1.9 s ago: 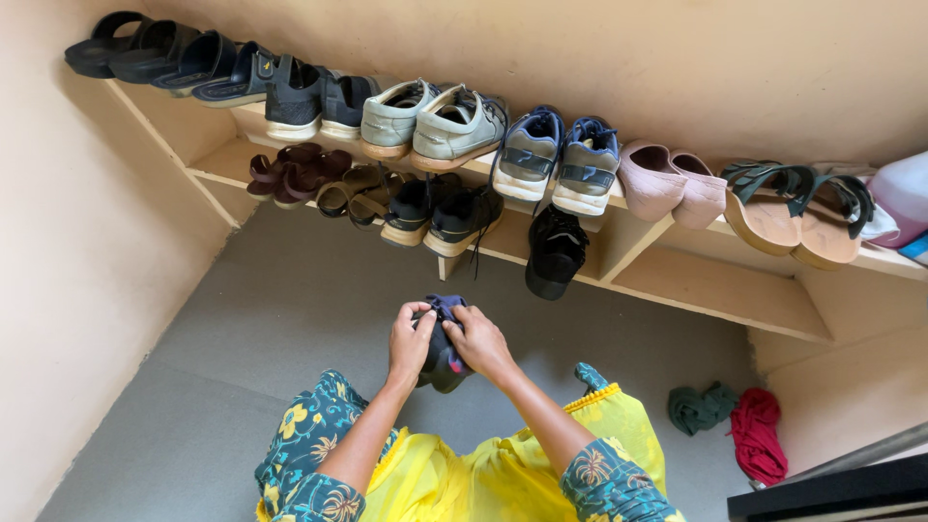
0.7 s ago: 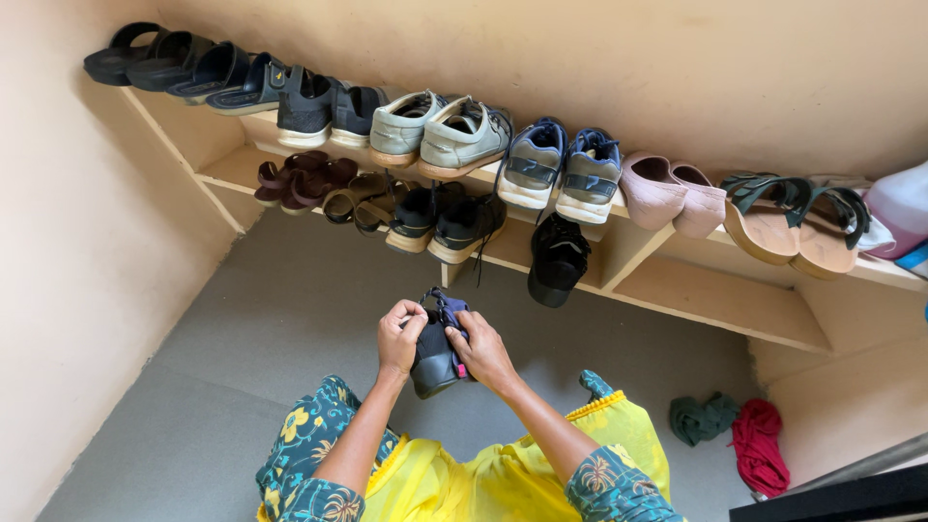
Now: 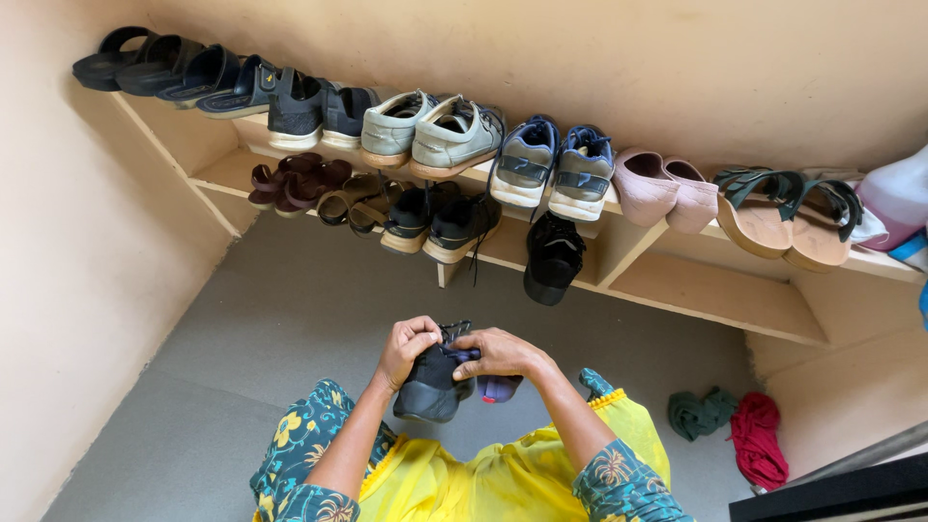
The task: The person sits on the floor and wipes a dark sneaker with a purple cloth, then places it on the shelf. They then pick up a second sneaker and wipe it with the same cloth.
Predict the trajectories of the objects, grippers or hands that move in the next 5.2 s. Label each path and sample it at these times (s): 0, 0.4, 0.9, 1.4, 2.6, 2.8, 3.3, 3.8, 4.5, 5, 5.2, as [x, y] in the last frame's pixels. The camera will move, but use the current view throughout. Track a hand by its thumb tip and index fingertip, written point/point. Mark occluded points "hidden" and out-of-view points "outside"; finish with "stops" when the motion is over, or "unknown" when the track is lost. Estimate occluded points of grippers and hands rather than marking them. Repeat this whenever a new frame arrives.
black lace-up sneaker: [434, 378] [425, 387] [436, 397] [431, 357] [429, 348] [428, 350] [427, 360] [432, 367] stops
purple cloth: [490, 377] [486, 390] [481, 395] [503, 351] [463, 326] [456, 323] [460, 335] [469, 336] [468, 338] [458, 340] [455, 337]
left hand: [433, 338]/[436, 343] [423, 317]/[425, 328] [448, 366]/[440, 358] [429, 324]/[415, 332] [421, 323]/[409, 332] [420, 322]/[409, 331] [430, 334]/[416, 339] [435, 344]/[420, 346] stops
right hand: [455, 381]/[449, 347] [450, 387]/[454, 368] [451, 390]/[452, 372] [479, 342]/[474, 332] [460, 320]/[469, 300] [456, 335]/[460, 308] [460, 328]/[464, 313] [465, 322]/[471, 309] [464, 327]/[471, 313] [455, 333]/[463, 324] [450, 329]/[458, 321]

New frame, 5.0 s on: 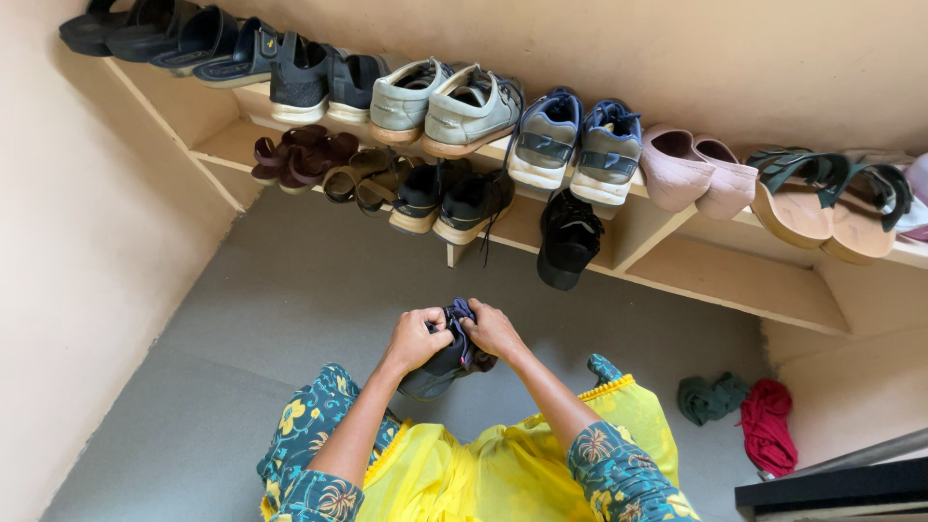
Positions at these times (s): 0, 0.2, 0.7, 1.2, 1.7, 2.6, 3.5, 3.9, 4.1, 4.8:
black lace-up sneaker: [439, 362] [437, 362] [449, 346] [442, 334] [461, 324] [488, 291] [565, 233] [563, 239] [566, 254] [552, 248]
black lace-up sneaker: [568, 241] [568, 241] [568, 241] [568, 241] [568, 241] [568, 241] [606, 263] [617, 265] [625, 264] [616, 265]
purple cloth: [465, 328] [463, 325] [475, 308] [458, 304] [488, 290] [506, 367] [639, 300] [649, 296] [659, 296] [648, 283]
left hand: [446, 334]/[434, 333] [444, 330]/[432, 331] [444, 322]/[432, 326] [429, 307]/[420, 317] [440, 301]/[430, 314] [486, 294]/[473, 308] [564, 274]/[566, 241] [572, 281]/[575, 251] [566, 276]/[560, 257] [546, 268]/[543, 250]
right hand: [462, 321]/[471, 311] [458, 318]/[466, 309] [475, 294]/[479, 287] [459, 315]/[464, 300] [490, 300]/[496, 283] [482, 358]/[487, 311] [632, 296]/[632, 275] [644, 294]/[649, 275] [655, 292]/[661, 276] [641, 287]/[640, 271]

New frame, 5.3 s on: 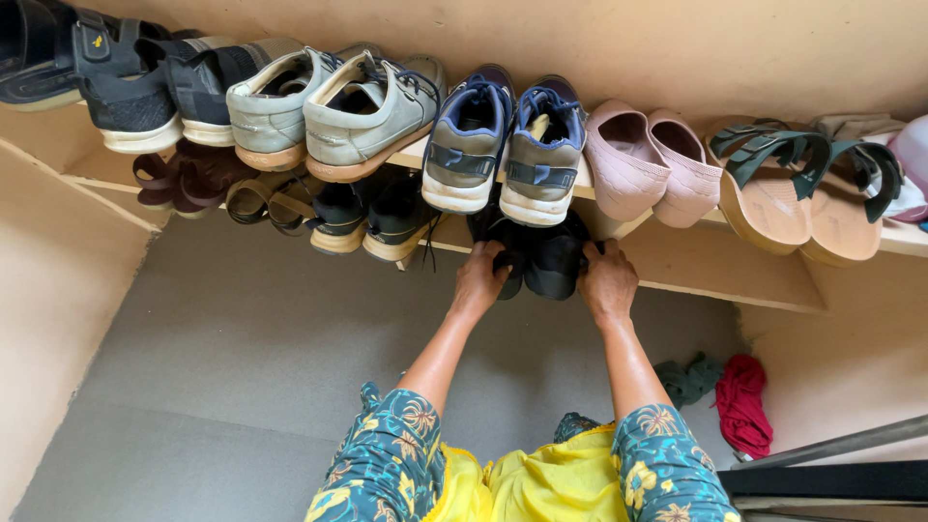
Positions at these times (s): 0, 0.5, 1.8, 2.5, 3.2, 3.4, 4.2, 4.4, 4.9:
black lace-up sneaker: [499, 248] [506, 251] [488, 256] [471, 255] stops
purple cloth: hidden hidden [507, 295] [465, 285] [435, 276] [402, 287] [456, 297] [466, 271] [426, 267]
dark sneaker with cream sole: [399, 219] [399, 219] [399, 219] [401, 217] [385, 280] [371, 330] [409, 338] [387, 330] [389, 328]
left hand: [507, 268]/[502, 248] [511, 269]/[502, 243] [459, 270]/[445, 232] [388, 254]/[390, 213] [390, 244]/[374, 242] [372, 255]/[365, 267] [420, 273]/[410, 289] [378, 263]/[368, 281] [393, 262]/[385, 281]
right hand: [587, 268]/[586, 251] [589, 264]/[586, 239] [501, 269]/[513, 233] [455, 262]/[469, 233] [431, 248]/[451, 222] [393, 295]/[401, 258] [452, 289]/[457, 268] [459, 254]/[468, 237] [422, 275]/[427, 255]

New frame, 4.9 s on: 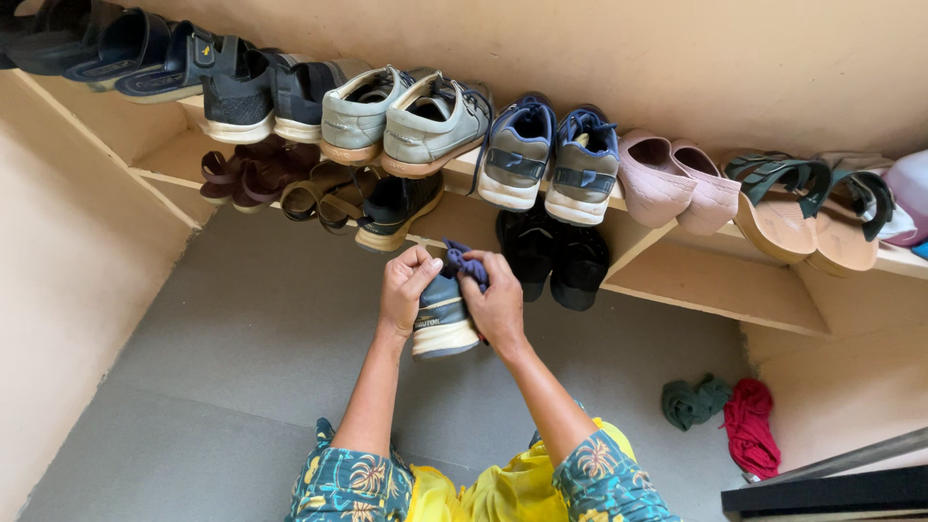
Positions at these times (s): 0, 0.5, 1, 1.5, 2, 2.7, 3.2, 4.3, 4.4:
purple cloth: [467, 267] [456, 273] [438, 274] [455, 265] [477, 262] [433, 259] [459, 256] [509, 263] [513, 249]
dark sneaker with cream sole: [444, 309] [441, 316] [435, 316] [428, 296] [448, 296] [416, 276] [427, 268] [455, 277] [463, 303]
left hand: [438, 261]/[429, 277] [436, 256]/[429, 273] [417, 246]/[418, 267] [394, 238]/[403, 257] [437, 263]/[445, 269] [389, 266]/[407, 259] [396, 260]/[415, 254] [425, 251]/[434, 257] [450, 273]/[459, 281]
right hand: [463, 273]/[468, 256] [450, 284]/[455, 264] [441, 302]/[436, 275] [424, 334]/[442, 269] [476, 279]/[476, 259] [440, 316]/[425, 282] [454, 296]/[458, 268] [506, 258]/[514, 243] [506, 259]/[514, 241]

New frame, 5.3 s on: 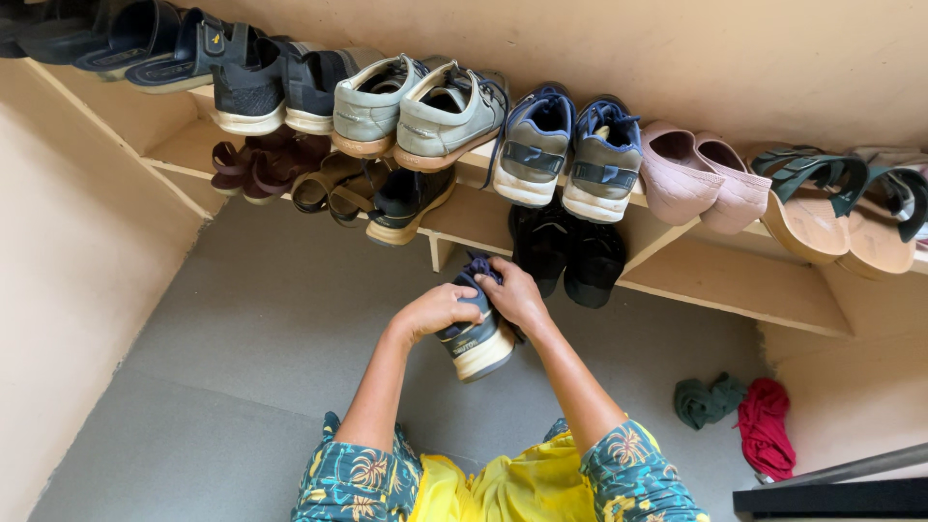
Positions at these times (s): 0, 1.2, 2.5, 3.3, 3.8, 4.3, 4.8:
purple cloth: [483, 274] [488, 268] [494, 238] [509, 249] [504, 238] [518, 228] [502, 235]
dark sneaker with cream sole: [476, 328] [443, 288] [473, 301] [486, 311] [480, 299] stops
left hand: [477, 317]/[474, 319] [417, 261]/[439, 263] [479, 316]/[451, 272] [492, 317]/[473, 269] [485, 307]/[464, 264] stops
right hand: [478, 277]/[484, 265] [482, 271]/[488, 250] [499, 248]/[502, 220] [504, 296]/[498, 269] [509, 264]/[509, 240] [523, 254]/[523, 229] [508, 262]/[505, 240]

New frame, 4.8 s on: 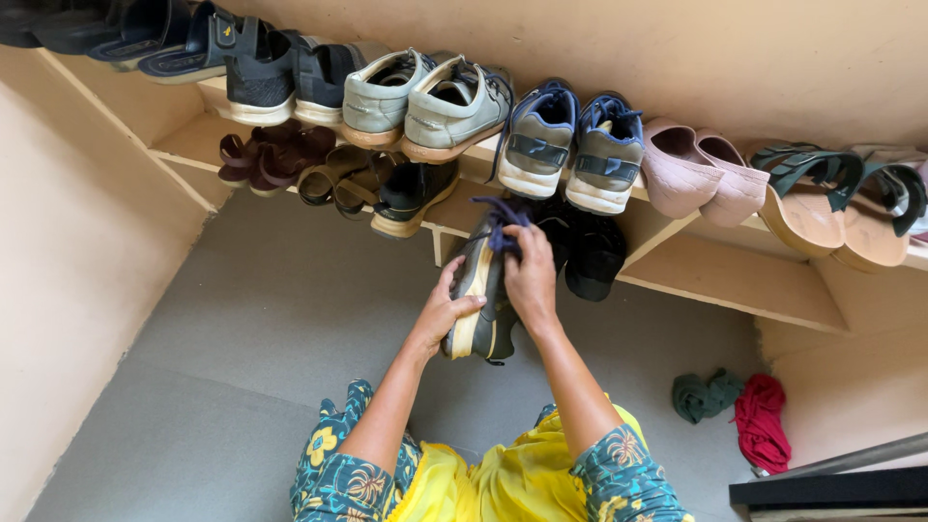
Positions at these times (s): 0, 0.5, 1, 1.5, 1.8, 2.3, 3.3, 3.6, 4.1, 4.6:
purple cloth: [506, 226] [567, 236] [533, 237] [529, 228] [547, 223] [540, 222] [550, 222] [548, 226] [552, 246] [533, 259]
dark sneaker with cream sole: [483, 290] [510, 289] [493, 293] [481, 295] [485, 307] [484, 304] [491, 306] [489, 306] [493, 307] [489, 295]
left hand: [483, 300]/[465, 257] [489, 321]/[485, 263] [490, 294]/[470, 252] [493, 295]/[455, 250] [499, 306]/[469, 257] [498, 305]/[463, 254] [497, 306]/[474, 257] [498, 309]/[477, 257] [498, 316]/[483, 258] [483, 289]/[470, 256]
right hand: [511, 253]/[509, 231] [557, 238]/[561, 216] [526, 244]/[526, 226] [523, 248]/[531, 232] [547, 235]/[547, 222] [537, 245]/[541, 228] [550, 236]/[547, 225] [553, 234]/[546, 223] [539, 238]/[526, 236] [530, 242]/[522, 235]

